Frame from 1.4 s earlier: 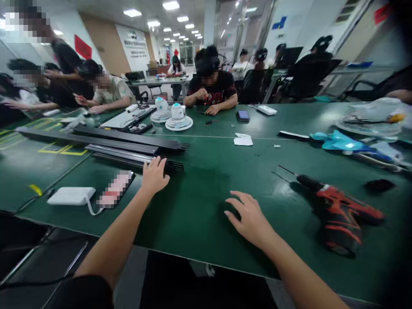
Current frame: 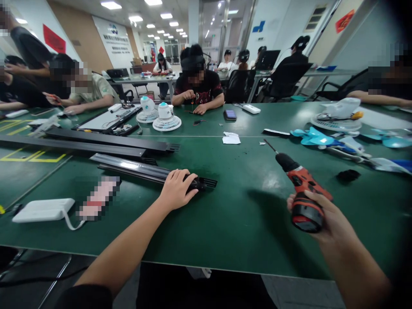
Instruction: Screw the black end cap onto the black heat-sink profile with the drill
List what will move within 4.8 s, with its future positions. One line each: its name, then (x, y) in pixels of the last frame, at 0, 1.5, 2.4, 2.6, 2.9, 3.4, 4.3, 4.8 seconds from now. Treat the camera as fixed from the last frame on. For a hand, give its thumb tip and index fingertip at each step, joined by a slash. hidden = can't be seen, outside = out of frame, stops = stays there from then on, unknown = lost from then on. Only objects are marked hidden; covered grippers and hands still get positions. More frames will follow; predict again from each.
left hand: (197, 189)/(196, 177) (185, 184)/(185, 173) (186, 182)/(186, 170) (186, 182)/(186, 170) (186, 183)/(186, 170) (179, 175)/(178, 169) (183, 183)/(176, 174) (182, 183)/(176, 174)

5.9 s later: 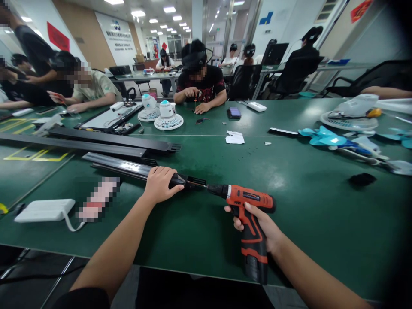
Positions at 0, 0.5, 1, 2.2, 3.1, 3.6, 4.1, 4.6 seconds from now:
left hand: (183, 184)/(177, 176) (183, 183)/(176, 175) (184, 181)/(177, 173) (187, 183)/(183, 174) (190, 188)/(184, 175) (195, 187)/(197, 175) (193, 185)/(194, 175) (192, 185)/(193, 175)
right hand: (240, 203)/(228, 208) (244, 204)/(231, 208) (249, 197)/(227, 202) (254, 200)/(241, 210) (251, 201)/(239, 211) stops

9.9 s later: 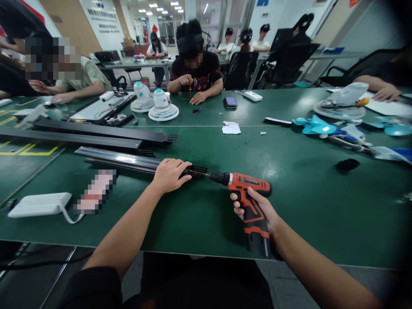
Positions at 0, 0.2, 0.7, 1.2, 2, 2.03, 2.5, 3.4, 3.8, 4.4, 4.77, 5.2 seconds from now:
right hand: (246, 189)/(236, 195) (245, 189)/(236, 195) (245, 188)/(236, 197) (245, 187)/(238, 197) (244, 188)/(231, 197) (244, 188)/(230, 196) (239, 191)/(230, 195) (244, 192)/(229, 195) (240, 190)/(229, 192) (240, 189)/(227, 199) (238, 189)/(229, 189) (238, 190)/(228, 191)

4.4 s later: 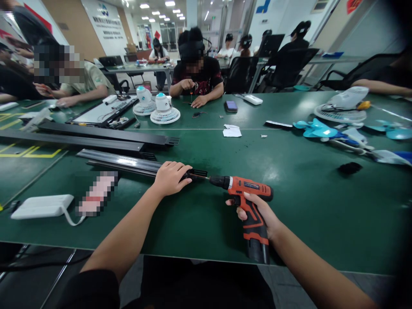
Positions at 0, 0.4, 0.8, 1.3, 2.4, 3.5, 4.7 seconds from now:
right hand: (241, 192)/(228, 202) (239, 192)/(230, 192) (239, 193)/(230, 194) (243, 192)/(236, 198) stops

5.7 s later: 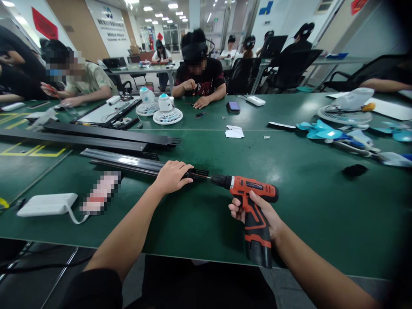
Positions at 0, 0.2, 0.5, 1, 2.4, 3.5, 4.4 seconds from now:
right hand: (246, 191)/(238, 199) (246, 192)/(236, 200) (247, 192)/(239, 201) (247, 193)/(239, 203) (247, 188)/(233, 195) (247, 192)/(239, 199) (261, 191)/(242, 197)

